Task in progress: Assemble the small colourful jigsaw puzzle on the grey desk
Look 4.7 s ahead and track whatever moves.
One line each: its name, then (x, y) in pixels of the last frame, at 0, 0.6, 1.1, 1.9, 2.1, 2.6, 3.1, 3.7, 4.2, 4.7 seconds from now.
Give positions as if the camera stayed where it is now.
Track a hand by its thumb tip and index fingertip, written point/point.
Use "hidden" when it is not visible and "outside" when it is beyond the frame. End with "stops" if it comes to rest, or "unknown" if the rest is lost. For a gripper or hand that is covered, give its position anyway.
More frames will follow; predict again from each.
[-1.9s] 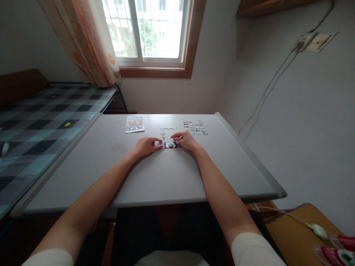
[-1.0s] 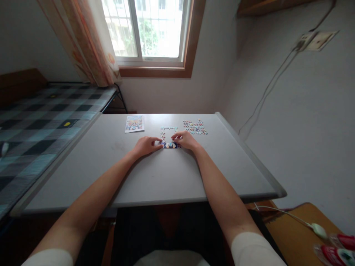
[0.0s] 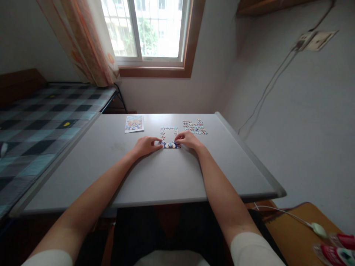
small colourful jigsaw piece: (175, 141) (175, 141) (174, 142) (180, 134) (180, 134) (174, 141) stops
right hand: (176, 142)/(175, 142) (176, 141)/(174, 142) (176, 142)/(174, 142) (181, 134)/(179, 134) (180, 135)/(178, 135) (175, 141)/(174, 142) (175, 138)/(177, 143) (198, 129)/(199, 130) stops

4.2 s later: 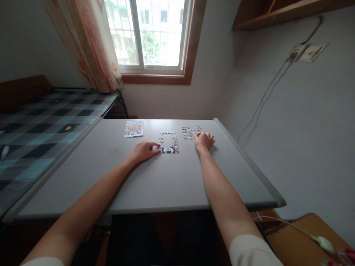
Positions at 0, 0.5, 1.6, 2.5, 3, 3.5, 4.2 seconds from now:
small colourful jigsaw piece: (196, 135) (195, 135) (165, 144) (178, 137) (181, 139) (167, 144) (174, 139)
right hand: (196, 135)/(198, 136) (195, 135)/(197, 135) (164, 146)/(163, 145) (178, 137)/(176, 138) (181, 139)/(179, 140) (167, 145)/(166, 146) (174, 141)/(172, 141)

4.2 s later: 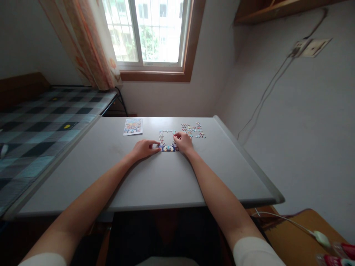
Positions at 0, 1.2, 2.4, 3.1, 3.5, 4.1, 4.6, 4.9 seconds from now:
small colourful jigsaw piece: (174, 137) (174, 138) (174, 138) (165, 143) stops
right hand: (174, 138)/(172, 139) (175, 140)/(173, 139) (175, 140)/(173, 139) (165, 143)/(164, 145) (164, 143)/(164, 144) (177, 140)/(176, 140) (176, 140)/(176, 140) (186, 134)/(183, 134)

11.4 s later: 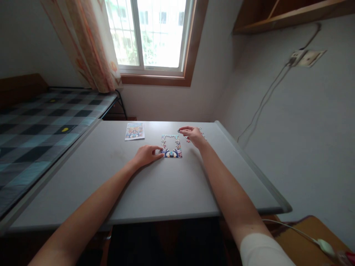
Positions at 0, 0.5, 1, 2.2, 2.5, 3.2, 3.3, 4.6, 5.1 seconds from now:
small bluish jigsaw piece: (180, 132) (173, 145) (172, 146) (172, 149) stops
right hand: (180, 132)/(179, 131) (174, 146)/(174, 144) (173, 147)/(171, 147) (173, 149)/(172, 150) (172, 150)/(171, 151) (171, 148)/(170, 149) (175, 143)/(175, 144) (181, 144)/(178, 143) (181, 144)/(178, 143)

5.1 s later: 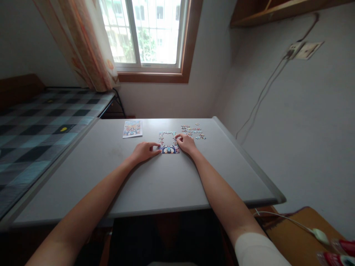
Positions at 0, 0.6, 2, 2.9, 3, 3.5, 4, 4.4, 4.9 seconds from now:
right hand: (178, 140)/(175, 139) (178, 140)/(175, 139) (178, 140)/(175, 139) (178, 140)/(175, 139) (178, 140)/(175, 139) (184, 134)/(181, 133) (208, 135)/(206, 134) stops

